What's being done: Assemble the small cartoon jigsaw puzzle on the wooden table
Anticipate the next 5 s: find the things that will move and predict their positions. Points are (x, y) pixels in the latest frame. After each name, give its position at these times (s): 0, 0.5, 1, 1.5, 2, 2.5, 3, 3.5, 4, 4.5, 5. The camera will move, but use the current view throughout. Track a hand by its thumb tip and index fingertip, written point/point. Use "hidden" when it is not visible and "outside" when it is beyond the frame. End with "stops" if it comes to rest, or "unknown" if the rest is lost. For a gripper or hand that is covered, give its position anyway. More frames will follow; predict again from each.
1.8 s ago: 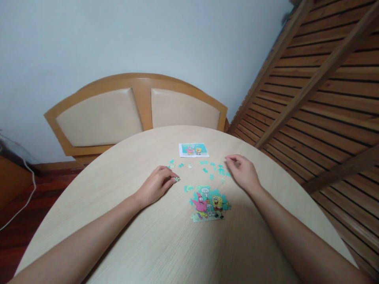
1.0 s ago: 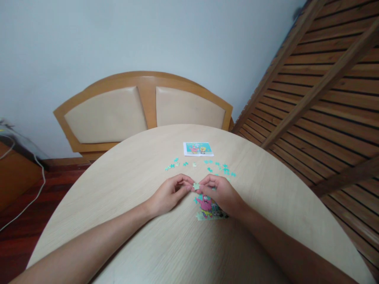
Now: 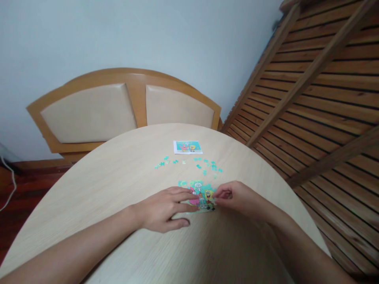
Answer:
pale green puzzle piece: (213, 198) (215, 202) (214, 203) (216, 205) (207, 205) stops
left hand: (189, 227)/(205, 212) (187, 227)/(204, 212) (187, 229)/(202, 212) (187, 229)/(200, 212) (186, 224)/(198, 211) (180, 208)/(188, 205) (173, 187)/(177, 186) stops
right hand: (212, 201)/(212, 202) (214, 204)/(213, 208) (213, 205)/(214, 208) (217, 200)/(218, 199) (214, 201)/(210, 190) (203, 202)/(204, 192) (211, 154)/(209, 154) (214, 160)/(213, 162) (210, 162)/(209, 164) (213, 159)/(213, 161) (216, 161)/(216, 163)

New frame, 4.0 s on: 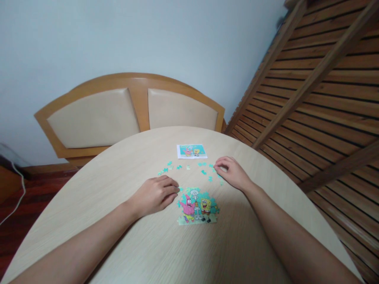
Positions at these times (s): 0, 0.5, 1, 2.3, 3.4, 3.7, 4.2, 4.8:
turquoise puzzle piece: hidden (222, 176) (222, 176) (219, 176) (216, 175) (205, 184) (204, 188) (203, 187)
left hand: (177, 194)/(180, 194) (177, 194)/(180, 193) (177, 194)/(179, 194) (177, 194)/(178, 194) (182, 206)/(191, 197) (182, 214)/(193, 203) (182, 213)/(192, 202) (175, 193)/(177, 193)
right hand: (216, 167)/(215, 169) (219, 164)/(219, 166) (221, 165)/(221, 168) (221, 181)/(220, 174) (216, 179)/(216, 175) (206, 184)/(205, 185) (209, 189)/(204, 190) (209, 186)/(201, 187)

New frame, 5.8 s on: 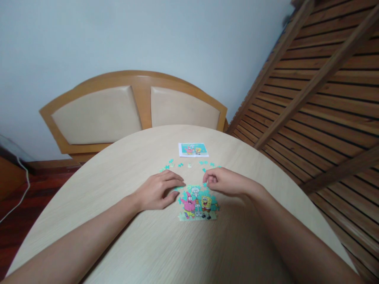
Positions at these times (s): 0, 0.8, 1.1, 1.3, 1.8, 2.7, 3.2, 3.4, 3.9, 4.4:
turquoise puzzle piece: (205, 185) (212, 188) stops
left hand: (177, 194)/(186, 188) (178, 207)/(190, 201) unknown
right hand: (212, 186)/(205, 186) (217, 186)/(221, 189) (219, 187)/(223, 189) (217, 186)/(223, 188) (217, 185)/(221, 187) (230, 181)/(230, 179) (230, 181)/(227, 178) (231, 182)/(228, 180) (227, 181)/(225, 180) (220, 177)/(217, 178)

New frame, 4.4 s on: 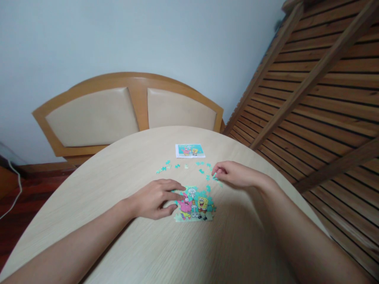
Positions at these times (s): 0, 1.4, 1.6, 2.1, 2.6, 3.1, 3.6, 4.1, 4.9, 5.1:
left hand: (175, 208)/(187, 202) (175, 207)/(187, 201) (175, 208)/(187, 201) (175, 208)/(187, 201) (175, 208)/(187, 202) (175, 208)/(187, 202) (175, 208)/(187, 202) (175, 208)/(187, 202) (176, 202)/(189, 193) (175, 194)/(183, 187)
right hand: (216, 177)/(213, 178) (210, 188)/(207, 187) (211, 189)/(209, 191) (210, 190)/(207, 191) (209, 192)/(207, 193) (211, 189)/(207, 189) (210, 187)/(205, 186) (209, 189)/(205, 186) (212, 182)/(208, 176) (218, 180)/(212, 174)

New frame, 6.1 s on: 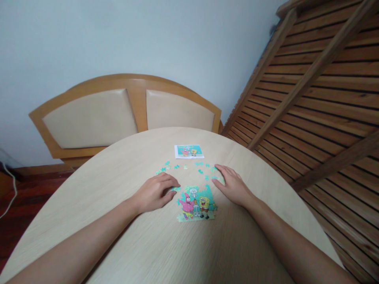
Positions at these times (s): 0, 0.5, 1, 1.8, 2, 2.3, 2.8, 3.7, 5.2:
turquoise puzzle piece: hidden hidden hidden (223, 177) (222, 176) (214, 176) (208, 178) (182, 188) (183, 189)
left hand: (175, 191)/(181, 188) (163, 174)/(165, 170) (162, 175)/(165, 171) (167, 179)/(172, 174) (166, 177)/(171, 173) (176, 191)/(182, 188) (177, 192)/(178, 190) (176, 193)/(178, 194) (176, 194)/(177, 194)
right hand: (214, 179)/(214, 166) (214, 177)/(216, 166) (218, 176)/(215, 168) (223, 177)/(222, 175) (222, 177)/(219, 174) (216, 176)/(214, 176) (208, 180)/(208, 177) (185, 184)/(182, 185) (189, 190)/(183, 182)

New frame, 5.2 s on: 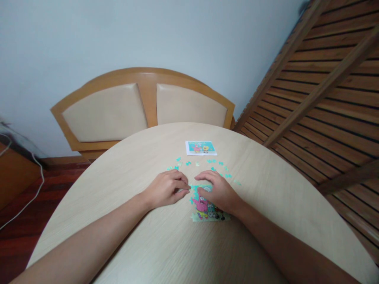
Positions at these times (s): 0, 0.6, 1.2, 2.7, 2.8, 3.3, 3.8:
turquoise puzzle piece: (195, 187) (215, 179) (217, 184) (231, 203) (233, 206) (239, 206) (239, 198)
left hand: (188, 192)/(189, 192) (188, 191)/(189, 193) (189, 190)/(191, 189) (195, 220)/(207, 209) (195, 220)/(208, 209) (196, 221)/(207, 208) (190, 187)/(194, 187)
right hand: (201, 188)/(195, 180) (214, 180)/(214, 179) (216, 185)/(219, 188) (232, 204)/(232, 204) (232, 207)/(231, 206) (240, 206)/(241, 207) (234, 181)/(231, 175)

